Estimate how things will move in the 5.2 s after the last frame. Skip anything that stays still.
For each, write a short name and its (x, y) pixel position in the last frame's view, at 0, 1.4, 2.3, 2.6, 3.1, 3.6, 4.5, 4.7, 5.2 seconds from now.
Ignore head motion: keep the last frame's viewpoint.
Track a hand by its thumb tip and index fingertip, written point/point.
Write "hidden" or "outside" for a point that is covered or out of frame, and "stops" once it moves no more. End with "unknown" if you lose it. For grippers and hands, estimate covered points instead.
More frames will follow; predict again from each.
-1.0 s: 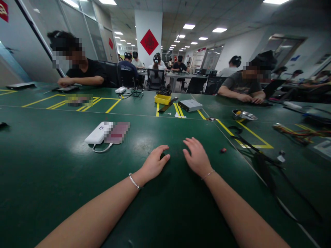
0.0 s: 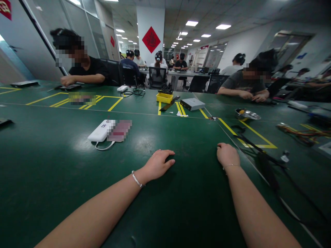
small orange-red plastic connector: hidden hidden hidden (177, 160) (177, 155) (176, 156) (175, 155) stops
left hand: (174, 161)/(177, 154) (170, 153)/(171, 148) (170, 157)/(168, 151) (173, 161)/(169, 155) (171, 158)/(173, 154) (172, 158)/(169, 152) (173, 160)/(170, 155) (173, 159)/(171, 156) (171, 158)/(170, 156)
right hand: (219, 147)/(217, 146) (203, 145)/(205, 137) (196, 149)/(193, 147) (176, 155)/(175, 157) (179, 155)/(178, 152) (177, 156)/(175, 153) (176, 154)/(176, 154) (175, 153)/(175, 154) (175, 153)/(173, 153)

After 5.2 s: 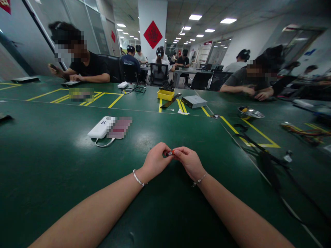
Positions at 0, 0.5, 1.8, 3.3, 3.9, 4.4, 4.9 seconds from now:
small orange-red plastic connector: (173, 152) (169, 149) hidden (222, 141) (228, 148) (208, 147) (187, 147)
small black and silver metal plug: (169, 154) (165, 151) (162, 149) hidden hidden hidden hidden
left hand: (171, 156)/(170, 154) (169, 152)/(165, 152) (166, 150)/(165, 143) (172, 161)/(175, 154) (169, 150)/(171, 146) (168, 146)/(169, 145) (168, 147)/(170, 146)
right hand: (175, 151)/(173, 151) (175, 150)/(168, 149) (230, 144)/(228, 143) (222, 143)/(223, 141) (194, 146)/(193, 135) unknown

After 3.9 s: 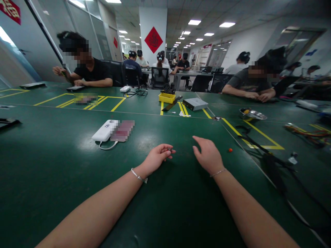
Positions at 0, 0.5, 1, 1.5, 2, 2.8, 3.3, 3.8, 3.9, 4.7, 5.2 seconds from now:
small orange-red plastic connector: (230, 150) (210, 150) (189, 149) (180, 151) (179, 154) (182, 152) (178, 155) (176, 154) (176, 153) (174, 152) (173, 152)
left hand: (171, 153)/(174, 149) (170, 148)/(171, 148) (171, 150)/(172, 149) (174, 157)/(169, 152) (174, 157)/(175, 153) (174, 158)/(173, 153) (174, 159)/(171, 155) (173, 158)/(172, 155) (172, 157)/(172, 155) (171, 155)/(170, 154) (170, 154)/(168, 154)

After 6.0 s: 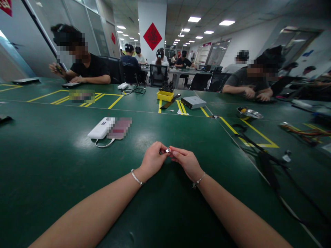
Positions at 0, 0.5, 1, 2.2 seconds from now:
left hand: (168, 152)/(166, 152) (170, 152)/(172, 154) (171, 153)/(172, 158) (171, 157)/(171, 153)

